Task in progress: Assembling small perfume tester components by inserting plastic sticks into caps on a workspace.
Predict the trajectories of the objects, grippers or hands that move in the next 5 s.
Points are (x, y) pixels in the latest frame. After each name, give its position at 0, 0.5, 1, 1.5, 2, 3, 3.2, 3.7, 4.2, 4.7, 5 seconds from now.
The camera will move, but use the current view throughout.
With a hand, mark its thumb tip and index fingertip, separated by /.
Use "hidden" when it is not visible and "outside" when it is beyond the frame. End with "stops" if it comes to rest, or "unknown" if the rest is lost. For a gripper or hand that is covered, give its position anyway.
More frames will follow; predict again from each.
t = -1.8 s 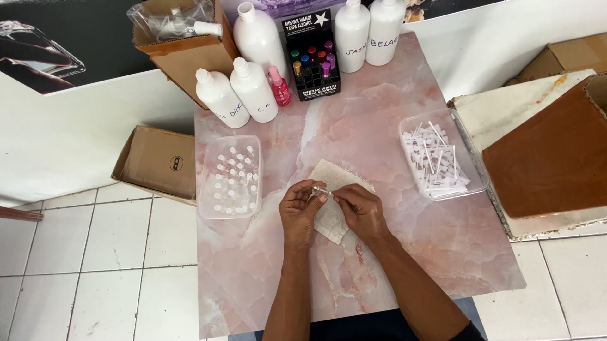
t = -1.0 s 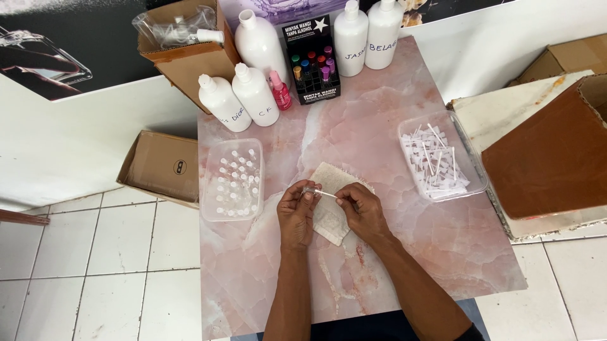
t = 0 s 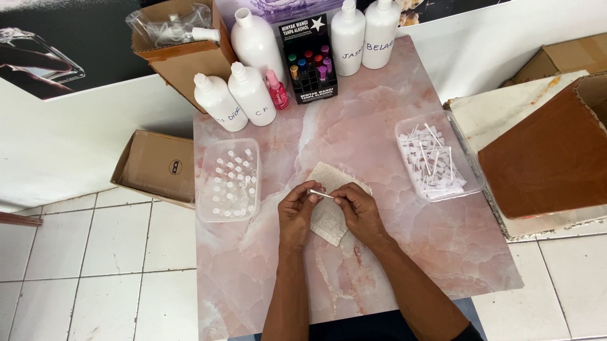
left hand: (317, 194)/(315, 182) (300, 193)/(310, 171) (313, 192)/(312, 182) (323, 197)/(312, 180) (328, 206)/(317, 192) (325, 202)/(317, 186) (324, 202)/(316, 189) (321, 198)/(314, 184) (307, 193)/(305, 182) (314, 198)/(314, 179) (314, 194)/(313, 183)

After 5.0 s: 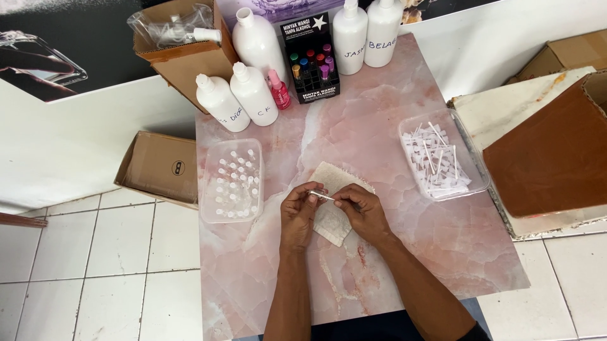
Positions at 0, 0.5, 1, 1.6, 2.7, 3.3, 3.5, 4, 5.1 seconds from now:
left hand: (316, 194)/(316, 184) (322, 194)/(316, 197) (317, 193)/(316, 182) (313, 190)/(310, 186) (323, 200)/(323, 184) (312, 189)/(310, 186) (313, 188)/(315, 191) (317, 193)/(311, 179) (313, 192)/(315, 184)

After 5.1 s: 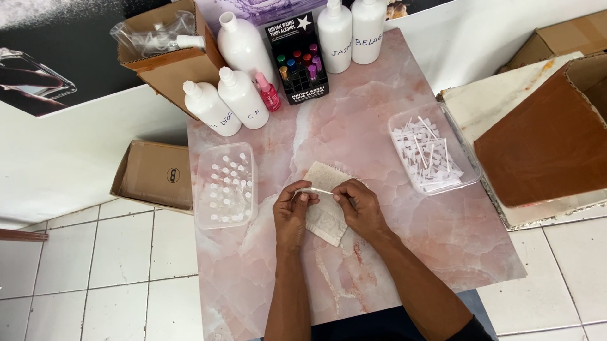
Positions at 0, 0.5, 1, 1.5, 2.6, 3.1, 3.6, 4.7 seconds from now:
small clear glass vial: (303, 191) (309, 191) (307, 190) (311, 195) (315, 195) (309, 197) stops
left hand: (306, 193)/(307, 184) (313, 194)/(312, 186) (310, 193)/(306, 183) (318, 198)/(309, 186) (315, 201)/(314, 188) (314, 201)/(312, 193) (312, 198)/(310, 188) (313, 194)/(315, 186)

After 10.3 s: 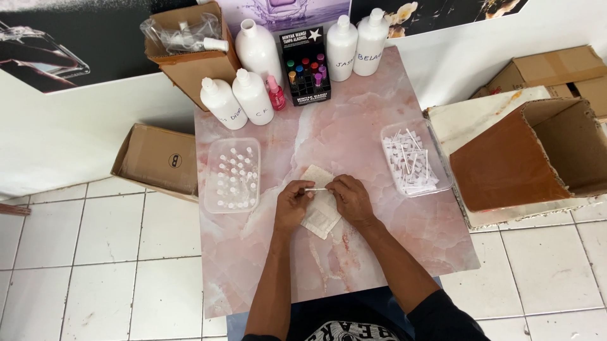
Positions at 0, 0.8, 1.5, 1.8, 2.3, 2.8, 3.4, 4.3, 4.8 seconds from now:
white plastic tester stick: (317, 189) (327, 179) (321, 189) (322, 187) (321, 184) (317, 190) (319, 188) stops
left hand: (312, 189)/(314, 182) (299, 182)/(304, 180) (310, 182)/(316, 184) (312, 193)/(318, 186) (304, 189)/(307, 178) (311, 190)/(312, 183) stops

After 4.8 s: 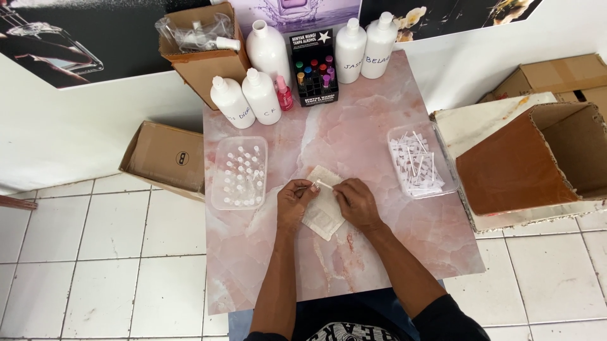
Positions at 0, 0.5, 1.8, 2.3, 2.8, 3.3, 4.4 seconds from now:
white plastic tester stick: (325, 185) (323, 187) (328, 183) (346, 171) (352, 175) (360, 186) (387, 181)
left hand: (316, 188)/(311, 183) (314, 188)/(313, 177) (326, 192)/(321, 182) (325, 189)/(319, 180) (326, 192)/(315, 180) (328, 188)/(318, 178) (388, 181)/(388, 177)
right hand: (334, 189)/(333, 189) (334, 190)/(331, 192) (338, 188)/(335, 189) (354, 178)/(352, 177) (356, 182)/(359, 181) (361, 195)/(364, 192) (392, 185)/(388, 181)

